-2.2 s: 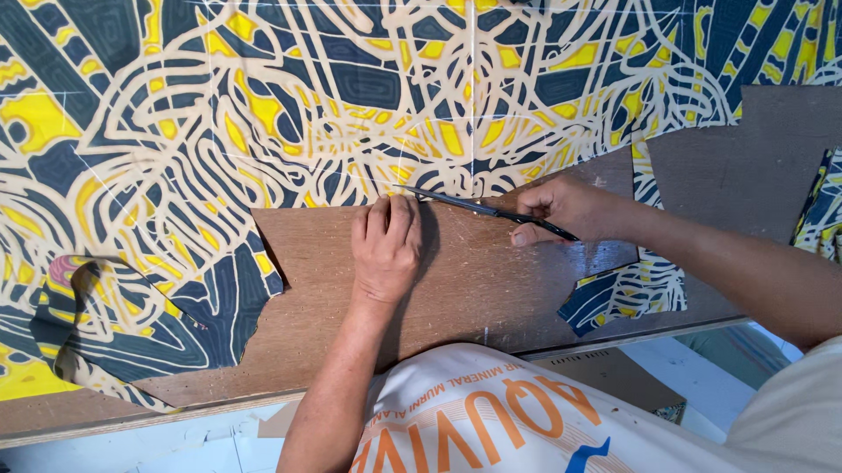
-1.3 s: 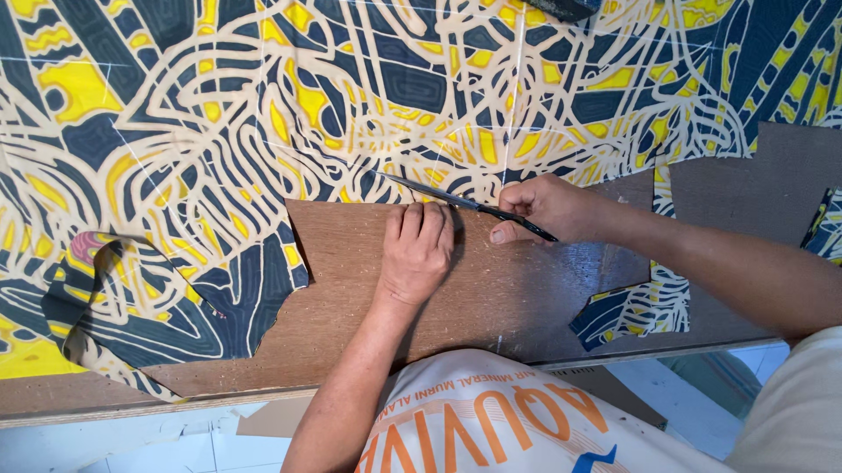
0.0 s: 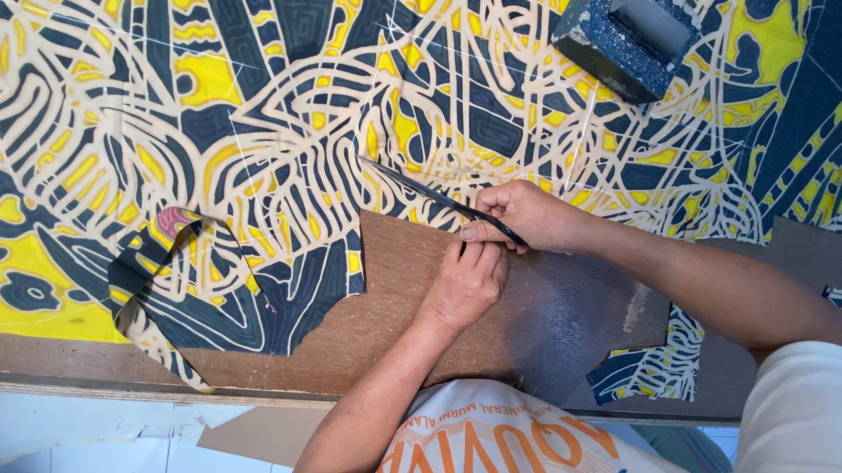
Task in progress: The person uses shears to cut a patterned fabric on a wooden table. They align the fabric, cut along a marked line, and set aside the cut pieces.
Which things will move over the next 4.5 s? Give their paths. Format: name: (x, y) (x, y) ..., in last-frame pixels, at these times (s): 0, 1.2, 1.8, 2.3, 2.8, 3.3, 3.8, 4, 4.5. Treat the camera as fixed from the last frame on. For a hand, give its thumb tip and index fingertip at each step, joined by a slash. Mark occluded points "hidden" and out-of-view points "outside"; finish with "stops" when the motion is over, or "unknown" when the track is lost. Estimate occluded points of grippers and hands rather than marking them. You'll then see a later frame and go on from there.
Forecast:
black shears: (460, 208) (495, 314) (445, 311) (487, 326) (446, 293) (551, 310) (416, 315) (365, 317) (387, 340)
pink, yellow and navy fabric strip: (132, 269) (132, 269) (132, 269) (143, 274) (245, 248) (453, 293) stops
cream, navy and yellow striped fabric scrap: hidden (316, 232) (311, 225) (390, 254) stops
left hand: (499, 264)/(499, 247) (267, 289)/(262, 287) (247, 262)/(246, 264) (270, 255)/(251, 207) (234, 271)/(229, 265) (442, 306)/(452, 255) (112, 228)/(54, 182) (102, 267)/(60, 219) (82, 300)/(63, 265)
right hand: (465, 234)/(489, 236) (502, 342)/(507, 353) (447, 347)/(436, 348) (475, 360)/(467, 356) (439, 329)/(442, 326) (531, 345)/(521, 340) (404, 353)/(405, 355) (353, 362)/(360, 357) (375, 362)/(369, 371)

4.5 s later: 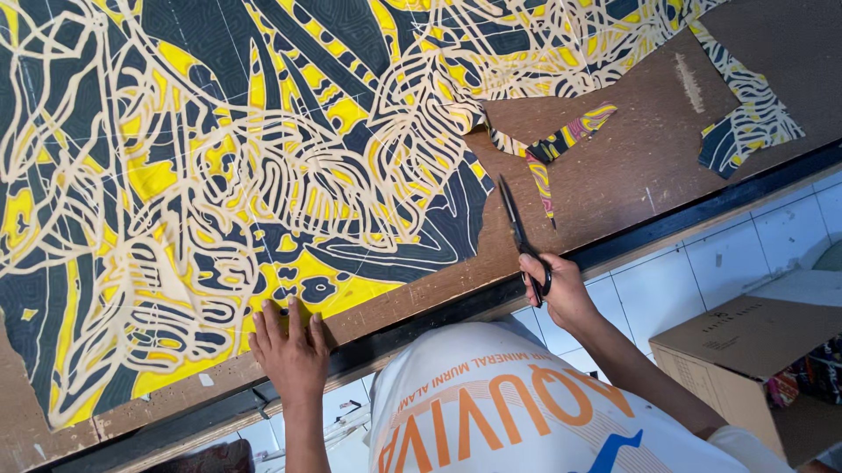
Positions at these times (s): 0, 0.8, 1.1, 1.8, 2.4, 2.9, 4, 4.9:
black shears: (521, 239) (516, 199) (513, 194) (528, 210) (532, 211) (499, 188) (485, 167) (533, 184)
left hand: (315, 319)/(294, 301) (403, 280)/(395, 266) (400, 279)/(395, 258) (417, 287)/(418, 266) (483, 218)/(465, 194) (471, 219)/(465, 207) (471, 220)/(465, 211) (480, 250)/(473, 229)
right hand: (524, 259)/(524, 272) (519, 221)/(523, 232) (522, 222)/(527, 229) (531, 240)/(535, 252) (529, 250)/(538, 251) (490, 226)/(503, 233) (479, 210)/(488, 221) (533, 227)/(549, 228)

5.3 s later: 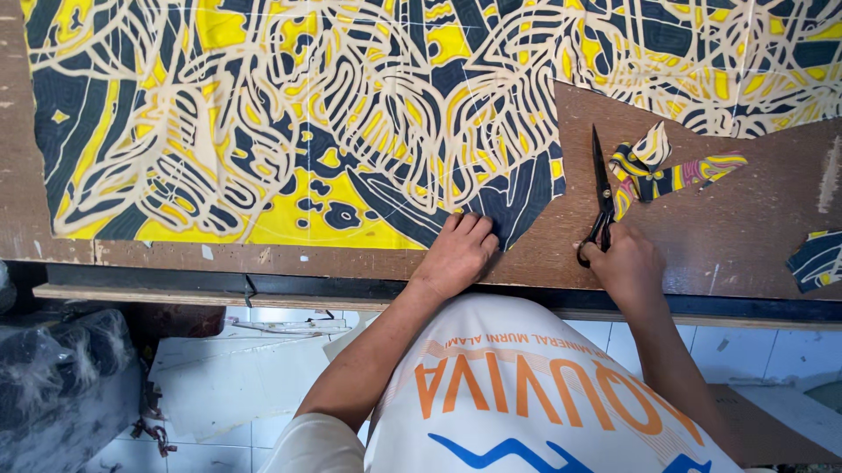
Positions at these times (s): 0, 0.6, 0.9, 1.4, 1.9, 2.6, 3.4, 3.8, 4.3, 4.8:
black shears: (604, 197) (616, 242) stops
large navy and yellow patterned fabric: (428, 72) (443, 75) (520, 20) (462, 55) (421, 90) (433, 81) (424, 84) (416, 87) (436, 84) (432, 74)
left hand: (484, 254)/(487, 245) (479, 252)/(482, 242) (457, 256)/(456, 251) (459, 252)/(456, 248) (410, 241)/(416, 225) (210, 205)/(220, 192) (136, 167)/(145, 158) (151, 198)/(162, 196) (205, 243)/(210, 223) (277, 195)/(258, 163)
right hand: (579, 245)/(609, 247) (507, 262)/(502, 240) (459, 281)/(468, 273) (473, 274)/(480, 268) (514, 232)/(513, 229) (554, 141)/(558, 137) (598, 165)/(597, 165) (584, 213)/(581, 209) (533, 258)/(549, 248) (523, 258)/(535, 244)

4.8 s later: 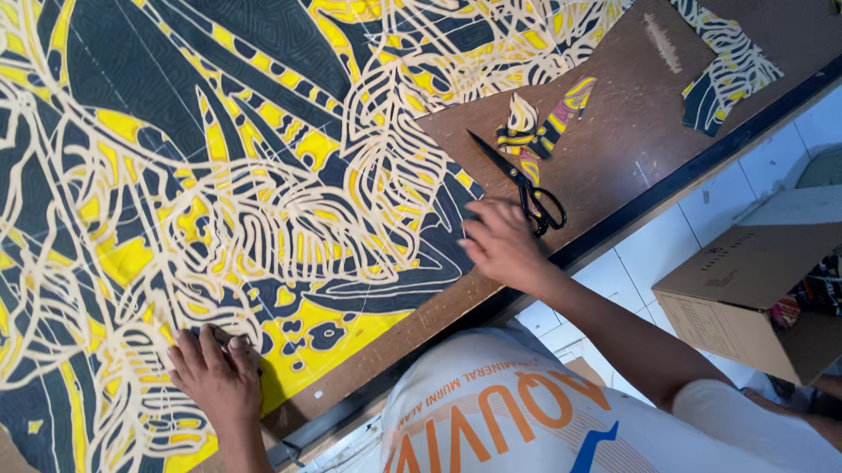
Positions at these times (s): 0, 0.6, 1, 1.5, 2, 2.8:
black shears: (518, 180) (519, 178) (518, 179) (496, 198) (436, 150) (428, 155)
left hand: (239, 336)/(207, 322) (461, 213)/(429, 199) (450, 220)/(423, 213) (407, 238)/(397, 232) (413, 237)/(402, 225) (417, 239)/(406, 228)
right hand: (467, 246)/(467, 229) (528, 247)/(530, 222) (535, 259)/(535, 239) (508, 280)/(514, 281) (451, 243)/(453, 253) (442, 250)/(449, 259)

